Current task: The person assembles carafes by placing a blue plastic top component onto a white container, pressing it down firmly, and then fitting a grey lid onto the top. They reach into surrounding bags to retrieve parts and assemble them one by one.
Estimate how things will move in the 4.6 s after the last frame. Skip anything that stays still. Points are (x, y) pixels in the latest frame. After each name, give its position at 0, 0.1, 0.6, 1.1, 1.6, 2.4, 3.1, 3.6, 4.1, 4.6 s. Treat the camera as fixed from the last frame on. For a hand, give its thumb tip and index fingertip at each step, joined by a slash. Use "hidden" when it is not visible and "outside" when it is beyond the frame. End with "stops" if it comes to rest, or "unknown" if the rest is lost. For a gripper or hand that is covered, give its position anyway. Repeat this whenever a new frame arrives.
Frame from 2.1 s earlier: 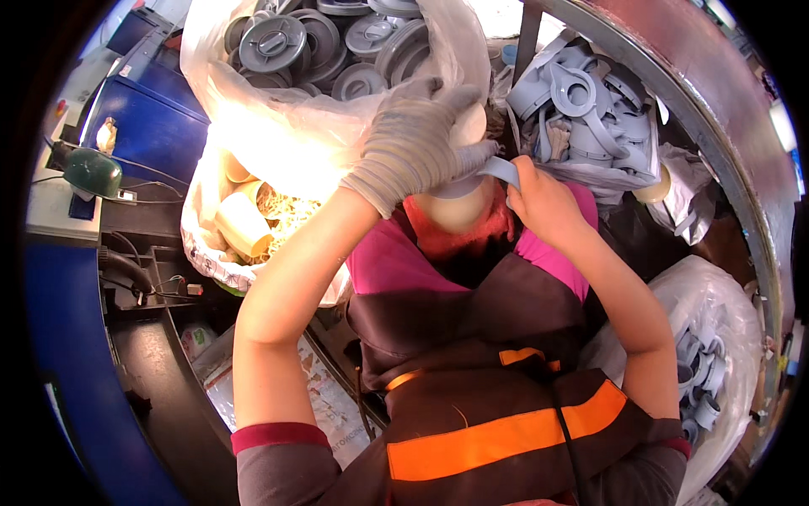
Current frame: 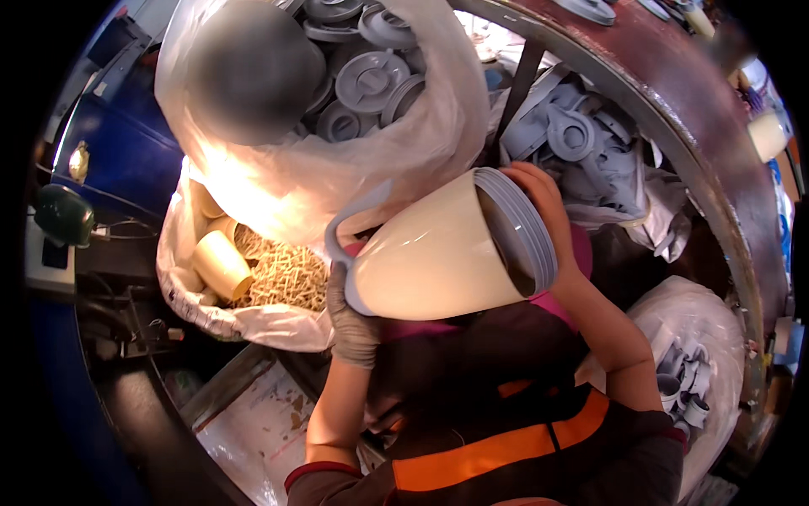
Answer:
cream carafe with blue handled top: (430, 253) (430, 258) (426, 272) (435, 298) (481, 359) hidden hidden hidden hidden hidden
round grey lid: (521, 230) (518, 240) (538, 249) (525, 298) (542, 377) hidden hidden hidden hidden hidden
cream carafe body: hidden hidden (274, 401) (274, 401) (274, 401) (274, 401) (265, 358) (395, 273) (432, 364) (452, 398)
left hand: (330, 270)/(357, 253) (332, 273)/(358, 256) (330, 279)/(354, 261) (342, 279)/(366, 267) (438, 348)/(432, 329) (251, 335)/(249, 335) (263, 398)/(245, 392) (314, 318)/(320, 295) (433, 355)/(420, 316) (413, 365)/(406, 351)
right hand: (512, 201)/(506, 176) (518, 216)/(510, 191) (547, 271)/(541, 214) (525, 321)/(527, 257) (526, 323)/(505, 342) (691, 186)/(688, 170) (410, 310)/(392, 280) (469, 284)/(452, 261) (454, 352)/(448, 325) (479, 368)/(490, 351)

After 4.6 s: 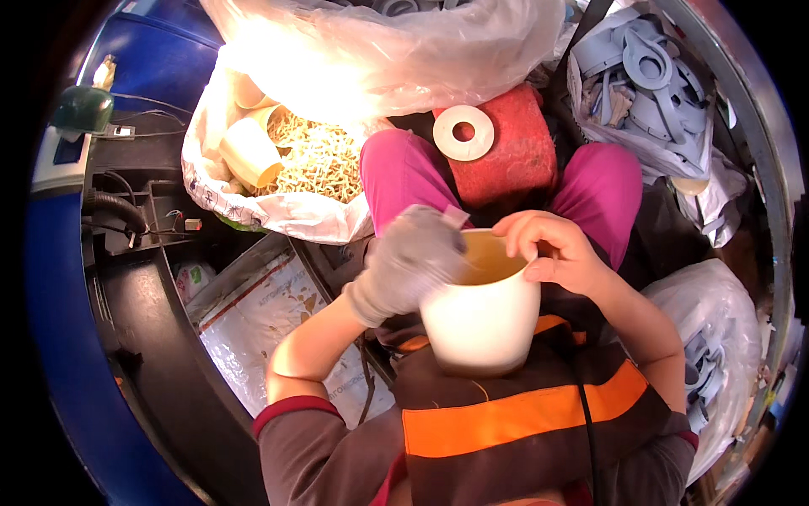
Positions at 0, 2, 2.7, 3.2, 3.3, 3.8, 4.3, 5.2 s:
white ring-shaped pressing block: (464, 132) (464, 132) (464, 132) (464, 132) (464, 132) (477, 127) (442, 36) (553, 87)
cream carafe body: (480, 307) (501, 269) (511, 282) (512, 292) (513, 294) (519, 293) (525, 157) (517, 160)
blue spouted top with handle: hidden (695, 287) (536, 184) (531, 204) (533, 208) (549, 213) (532, 102) (538, 125)
left hand: (448, 250)/(442, 236) (497, 210)/(506, 205) (474, 149)/(523, 166) (510, 199)/(537, 192) (517, 213)/(534, 195) (498, 152)/(482, 109) (486, 71)/outside (572, 110)/(586, 51)
right hand: (522, 275)/(538, 257) (706, 325)/(717, 305) (587, 194)/(578, 179) (580, 213)/(576, 195) (578, 216)/(574, 208) (594, 227)/(597, 247) (568, 143)/(577, 119) (565, 158)/(575, 132)

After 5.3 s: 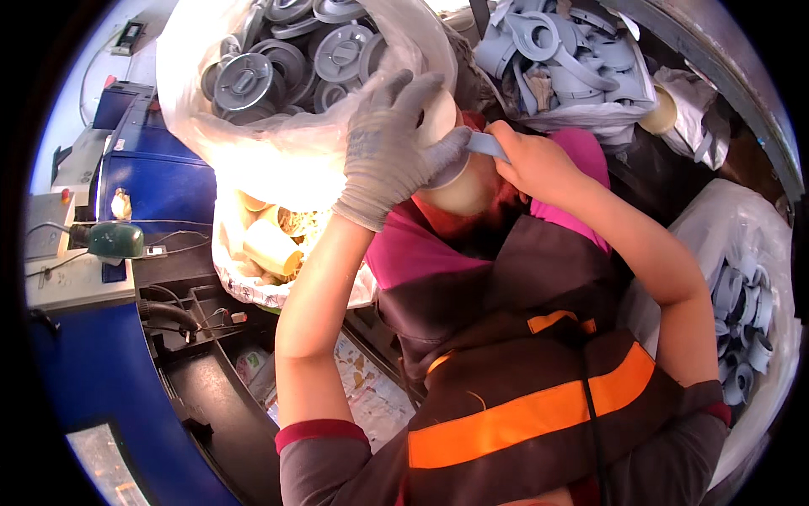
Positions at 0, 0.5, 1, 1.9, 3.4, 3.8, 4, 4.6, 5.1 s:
white ring-shaped pressing block: (434, 119) (439, 130) (416, 177) hidden hidden hidden (428, 200) stops
cream carafe body: (460, 187) (462, 192) (492, 216) (371, 230) (411, 196) (488, 243) (621, 115) hidden hidden
blue spouted top with handle: (453, 154) (468, 154) (459, 137) (317, 262) (322, 239) (396, 200) outside hidden hidden
round grey lid: (345, 53) (345, 53) (345, 53) (344, 58) (491, 164) hidden hidden hidden hidden
left hand: (448, 129)/(422, 78) (460, 141)/(445, 84) (431, 178)/(411, 171) (300, 261)/(322, 240) (303, 245)/(318, 216) (362, 186)/(381, 164) (361, 159)/(376, 134) (449, 200)/(457, 199) (481, 182)/(484, 186)
right hand: (500, 159)/(497, 134) (506, 161)/(499, 133) (504, 137)/(507, 130) (349, 58)/(342, 37) (494, 89)/(471, 102) (471, 189)/(461, 146) (736, 130)/(707, 107) (746, 138)/(750, 124) (701, 323)/(704, 320)

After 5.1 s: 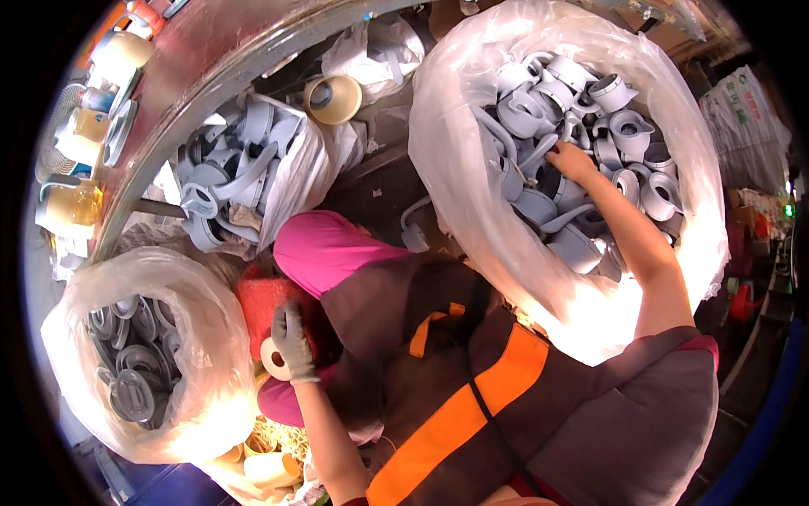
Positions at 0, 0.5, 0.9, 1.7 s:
blue spouted top with handle: hidden (538, 160) (544, 105) (530, 136)
left hand: (291, 307)/(297, 305) (303, 302)/(307, 300) stops
right hand: (549, 157)/(551, 149) (526, 128)/(524, 128) (594, 47)/(579, 49) (583, 107)/(582, 117)

